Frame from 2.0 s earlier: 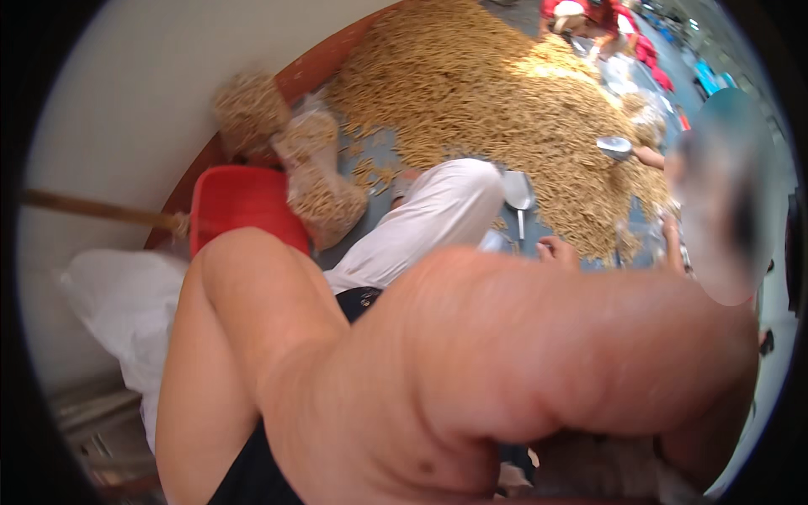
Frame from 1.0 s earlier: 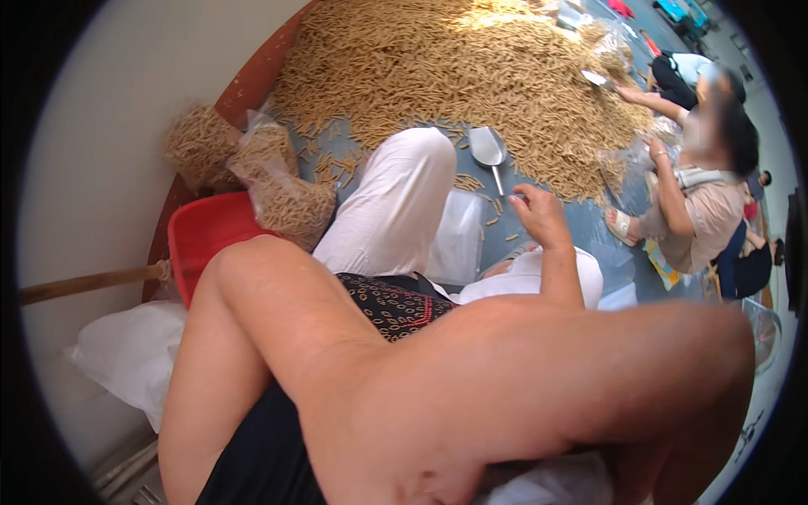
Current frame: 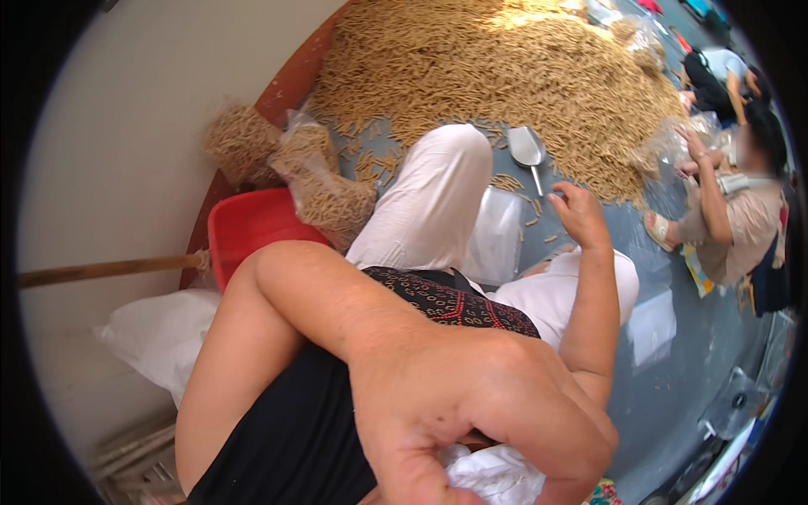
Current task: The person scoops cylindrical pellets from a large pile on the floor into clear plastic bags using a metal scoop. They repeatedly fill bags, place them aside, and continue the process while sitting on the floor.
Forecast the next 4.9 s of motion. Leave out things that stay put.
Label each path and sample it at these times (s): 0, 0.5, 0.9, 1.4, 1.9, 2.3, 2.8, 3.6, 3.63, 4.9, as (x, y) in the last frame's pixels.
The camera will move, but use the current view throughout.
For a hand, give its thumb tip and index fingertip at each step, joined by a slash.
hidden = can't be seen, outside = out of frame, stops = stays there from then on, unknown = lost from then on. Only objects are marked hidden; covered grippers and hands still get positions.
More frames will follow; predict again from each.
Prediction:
clear plastic bag: (494, 235) (494, 235) (494, 235) (494, 235) (494, 235) (494, 235) (494, 235) (467, 210) (467, 206) (460, 177)
crumpled white tissue: (492, 476) (414, 214) (303, 313) (309, 301) hidden hidden hidden hidden hidden hidden
left hand: outside (417, 217)/(428, 204) (325, 304)/(320, 308) (317, 307)/(316, 293) (310, 311)/(322, 289) (357, 163)/(357, 157) (431, 176)/(430, 179) (453, 190)/(459, 186) (457, 189)/(459, 189) (463, 167)/(455, 175)
right hand: (551, 197)/(556, 189) (560, 202)/(563, 193) (556, 202)/(560, 194) (555, 204)/(559, 196) (556, 221)/(559, 215) (510, 217)/(512, 212) (486, 228)/(492, 227) (478, 203)/(481, 212) (478, 196)/(481, 206) (482, 214)/(478, 193)

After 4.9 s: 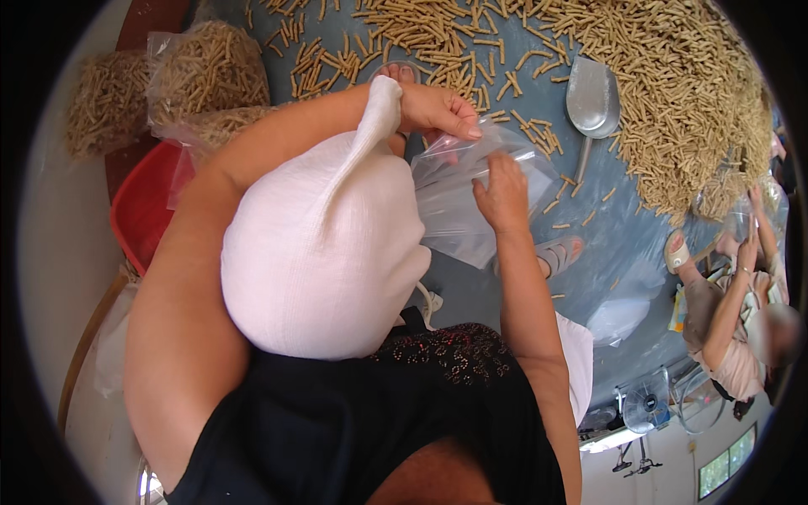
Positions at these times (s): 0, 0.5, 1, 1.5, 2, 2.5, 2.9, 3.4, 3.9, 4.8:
metal scoop: (592, 101) (596, 105) (597, 105) (593, 107) (590, 128) (584, 128) (573, 84) (461, 21) (339, 94) (481, 5)
clear plastic bag: (465, 177) (431, 154) (376, 80) stops
left hand: (479, 137)/(459, 141) (440, 151)/(432, 152) (320, 84)/(305, 62) (324, 23)/(291, 15) outside (301, 16)/(259, 8) (289, 37)/(282, 10) (284, 53)/(284, 34) (285, 66)/(282, 49) (328, 46)/(323, 43)
right hand: (488, 179)/(492, 145) (563, 152)/(586, 140) (574, 162)/(599, 157) (566, 161)/(581, 153) (563, 183)/(576, 178) (563, 178)/(577, 177) (558, 140)/(566, 138) (489, 86)/(488, 81) (403, 104)/(410, 120) (502, 55)/(500, 66)

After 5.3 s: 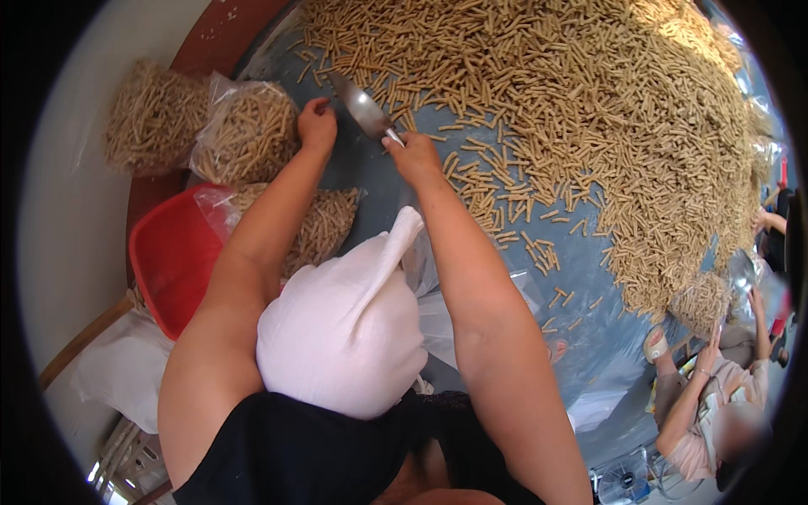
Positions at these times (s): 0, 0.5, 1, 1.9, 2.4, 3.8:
metal scoop: (362, 107) (532, 121) (418, 100) (360, 21) (482, 51) (568, 173)
clear plastic bag: (423, 259) (423, 259) (423, 259) (418, 214) (410, 221) (461, 250)
left hand: (329, 107)/(328, 99) (437, 171)/(430, 174) (464, 153)/(456, 160) (373, 56)/(360, 57) (480, 99)/(465, 87) (509, 209)/(507, 191)
right hand: (389, 138)/(401, 147) (537, 166)/(530, 181) (439, 161)/(441, 151) (474, 239)/(468, 231) (441, 260)/(436, 251) (496, 248)/(495, 237)

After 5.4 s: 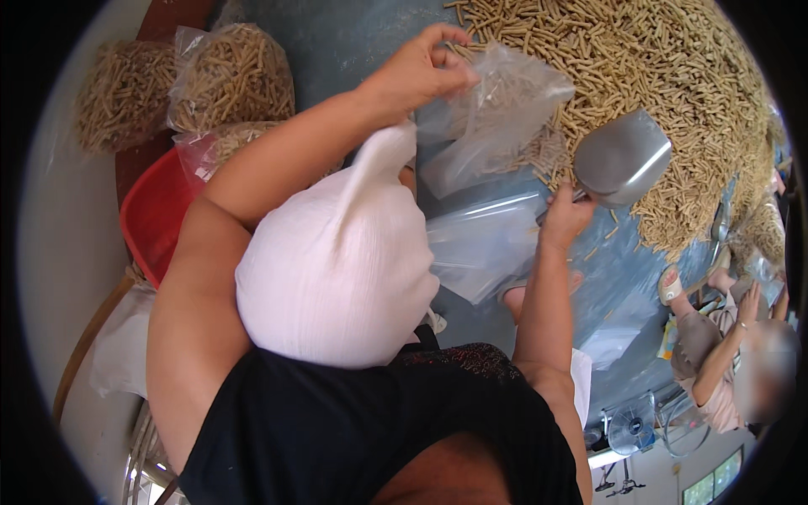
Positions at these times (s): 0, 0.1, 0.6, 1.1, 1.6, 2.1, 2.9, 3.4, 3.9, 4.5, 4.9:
metal scoop: (621, 159) (599, 126) (585, 56) (623, 14) (581, 44) (564, 41) (492, 94) (539, 155) (573, 209) (563, 94) (575, 127)
clear plastic bag: (499, 116) (489, 145) (478, 99) (458, 19) (443, 44) (452, 31) (424, 26) (431, 34) (442, 31) (433, 29) (459, 33)
left hand: (472, 89)/(468, 56) (494, 124)/(493, 90) (484, 79)/(469, 64) (458, 57)/outside (394, 19)/(399, 18) (423, 29)/(415, 16) (432, 34)/(436, 34) (431, 47)/(456, 33) (452, 51)/(465, 24) (464, 42)/(476, 7) (482, 43)/(493, 6)
right hand: (562, 176)/(569, 176) (535, 151)/(542, 151) (500, 91)/(517, 84) (483, 57)/(512, 34) (531, 85)/(556, 79) (540, 83)/(560, 89) (512, 139)/(528, 132) (547, 207)/(557, 200) (565, 245)/(570, 251) (555, 108)/(559, 119) (565, 156)/(568, 165)

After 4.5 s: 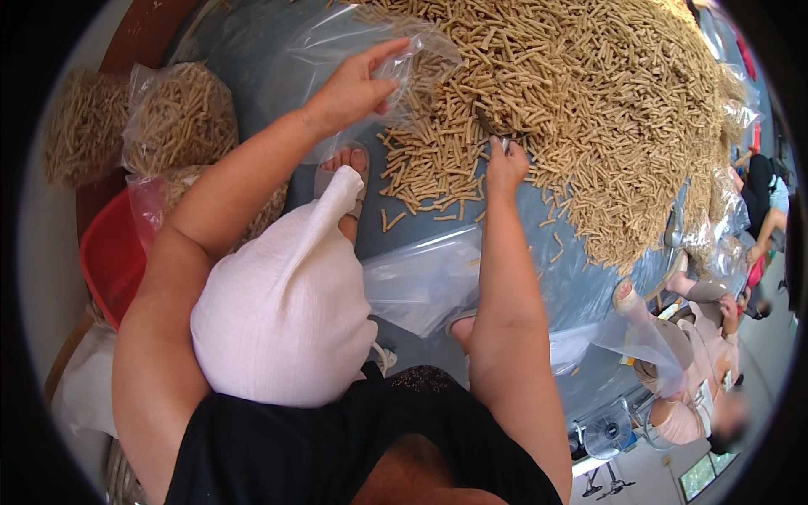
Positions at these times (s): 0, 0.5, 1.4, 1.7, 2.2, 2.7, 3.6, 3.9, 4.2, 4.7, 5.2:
metal scoop: (501, 124) (511, 157) (506, 147) (514, 249) (455, 79) (479, 97) (367, 30) (501, 140) (535, 250) (506, 83) (533, 110)
clear plastic bag: (366, 69) (391, 72) (348, 54) (352, 57) (346, 49) (345, 54) (332, 35) (344, 51) (367, 56) stops
left hand: (396, 82)/(410, 44) (413, 82)/(427, 42) (367, 61)/(363, 2) (367, 69)/(373, 12) (362, 62)/(367, 12) (371, 70)/(376, 18) (315, 50)/outside (342, 65)/(344, 9) (352, 76)/(361, 17) (358, 81)/(369, 23) (363, 84)/(376, 27)
right hand: (493, 138)/(497, 149) (502, 187)/(505, 195) (516, 209)/(523, 203) (522, 288)/(528, 285) (453, 96)/(450, 110) (475, 116)/(472, 130) (400, 69)/(402, 69) (516, 198)/(524, 193) (526, 285)/(524, 292) (516, 92)/(512, 103) (526, 130)/(522, 136)

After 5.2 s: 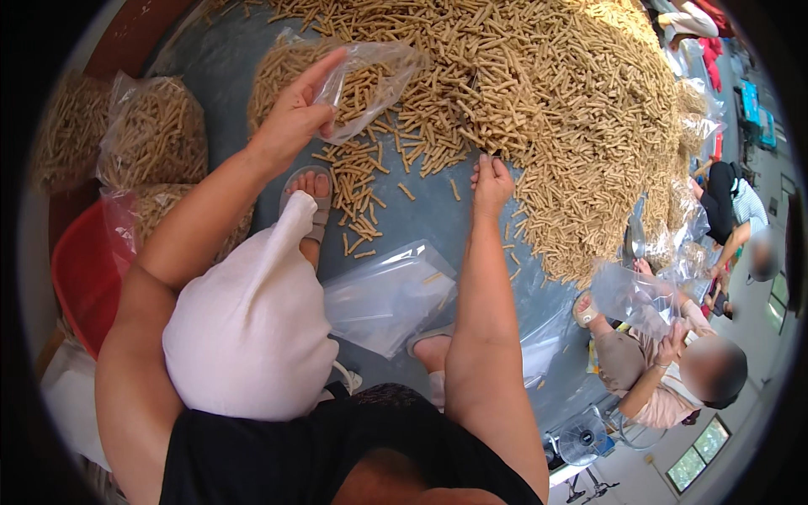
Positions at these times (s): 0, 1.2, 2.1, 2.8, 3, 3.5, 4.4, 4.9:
metal scoop: (490, 136) (465, 215) (441, 86) (425, 155) (394, 120) (376, 68) (479, 110) (510, 121)
clear plastic bag: (338, 86) (306, 80) (317, 78) (306, 87) (311, 86) (298, 79) (327, 74) (324, 73)
left hand: (331, 112)/(347, 57) (316, 90)/(317, 32) (313, 101)/(321, 42) (331, 113)/(343, 47) (331, 130)/(355, 67) (298, 87)/(295, 28) (298, 81)/(303, 26) (306, 90)/(308, 30)
right hand: (483, 155)/(479, 162) (471, 262)/(478, 264) (444, 98)/(441, 109) (448, 200)/(448, 204) (415, 153)/(423, 161) (426, 124)/(436, 121) (496, 118)/(511, 122) (466, 90)/(466, 90)

